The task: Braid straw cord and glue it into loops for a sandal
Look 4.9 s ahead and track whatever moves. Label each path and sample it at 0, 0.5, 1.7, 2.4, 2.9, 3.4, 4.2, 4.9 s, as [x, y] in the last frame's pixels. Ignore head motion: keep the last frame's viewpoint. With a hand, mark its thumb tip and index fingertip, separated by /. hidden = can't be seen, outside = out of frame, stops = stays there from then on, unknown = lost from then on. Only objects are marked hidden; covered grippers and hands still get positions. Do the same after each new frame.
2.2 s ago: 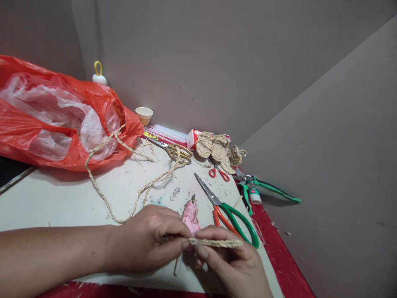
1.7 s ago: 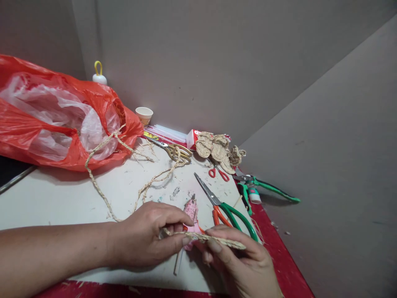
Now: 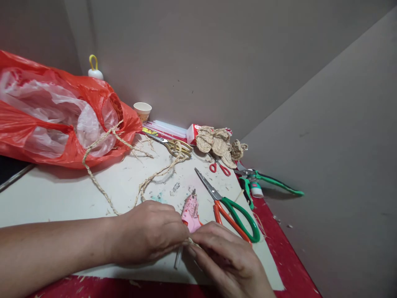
braided straw cord: [189, 242] [193, 239] [200, 254] [193, 244] [206, 239] [289, 257] [228, 257] [213, 222]
left hand: [183, 241]/[184, 246] [185, 234]/[193, 243] [185, 238]/[199, 233] [178, 247]/[199, 237] [180, 260]/[213, 235] [191, 226]/[193, 218] [244, 289]/[203, 260] [212, 232]/[198, 241]
right hand: [191, 247]/[181, 242] [194, 244]/[186, 247] [196, 234]/[195, 240] [196, 236]/[195, 239] [213, 225]/[210, 224] [340, 252]/[306, 233] [254, 272]/[229, 243] [243, 218]/[226, 229]

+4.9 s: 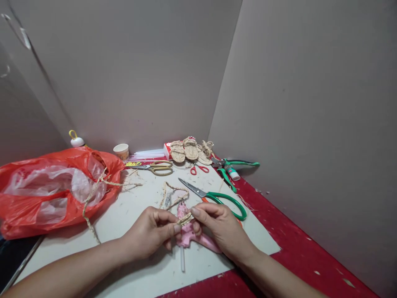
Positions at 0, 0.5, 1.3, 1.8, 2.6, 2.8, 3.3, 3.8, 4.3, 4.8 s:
left hand: [186, 227]/[185, 240] [190, 226]/[201, 227] [187, 223]/[189, 233] [188, 227]/[194, 235] [188, 225]/[188, 232] [185, 221]/[185, 230] [179, 227]/[182, 227] [187, 226]/[188, 235] [185, 223]/[185, 231] [184, 220]/[182, 224]
right hand: [192, 208]/[193, 221] [189, 216]/[188, 222] [192, 213]/[187, 214] [186, 222]/[187, 222] [189, 212]/[190, 219] [190, 212]/[190, 216] [193, 213]/[194, 215] [187, 222]/[190, 225] [189, 219]/[184, 210] [188, 219]/[183, 217]

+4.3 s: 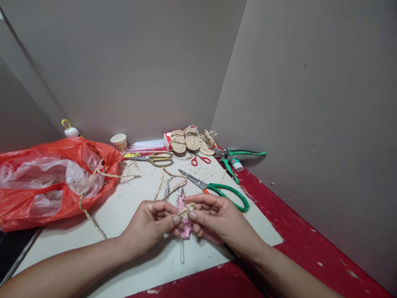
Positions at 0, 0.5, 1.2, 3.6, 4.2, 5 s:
braided straw cord: [185, 211] [183, 211] [181, 212] [155, 182] [177, 214] [164, 195]
pink hot glue gun: [185, 228] [185, 228] [185, 228] [255, 194] [210, 207] [212, 207]
left hand: [184, 217]/[185, 224] [183, 214]/[181, 218] [185, 221]/[178, 211] [157, 185]/[152, 187] [184, 224]/[179, 219] [173, 208]/[168, 195]
right hand: [188, 213]/[183, 203] [187, 213]/[182, 210] [186, 213]/[181, 214] [239, 205]/[216, 205] [186, 210]/[186, 220] [189, 211]/[183, 226]

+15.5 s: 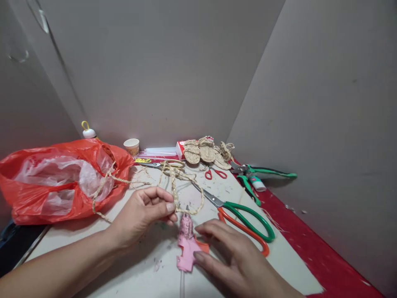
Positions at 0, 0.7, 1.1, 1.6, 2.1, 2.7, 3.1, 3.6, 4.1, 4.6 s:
braided straw cord: [175, 192] [195, 223] [201, 236] [199, 232] [195, 224] [196, 226] [195, 225] [195, 227] [193, 223] [184, 226]
pink hot glue gun: [188, 246] [185, 257] stops
left hand: [177, 204]/[173, 202] [197, 241]/[191, 237] [204, 258]/[198, 253] [201, 252]/[197, 249] [196, 240]/[191, 237] [198, 241]/[192, 240] [198, 238]/[190, 237] [201, 244]/[191, 243] [198, 238]/[189, 237] [198, 235]/[194, 244]
right hand: [201, 253]/[196, 243] [208, 239]/[210, 245] [203, 243]/[206, 242] [202, 241]/[201, 245] [197, 242]/[201, 248] [201, 241]/[199, 247] [199, 237]/[201, 244] [203, 246]/[196, 254] [199, 249]/[194, 242] [207, 247]/[198, 247]

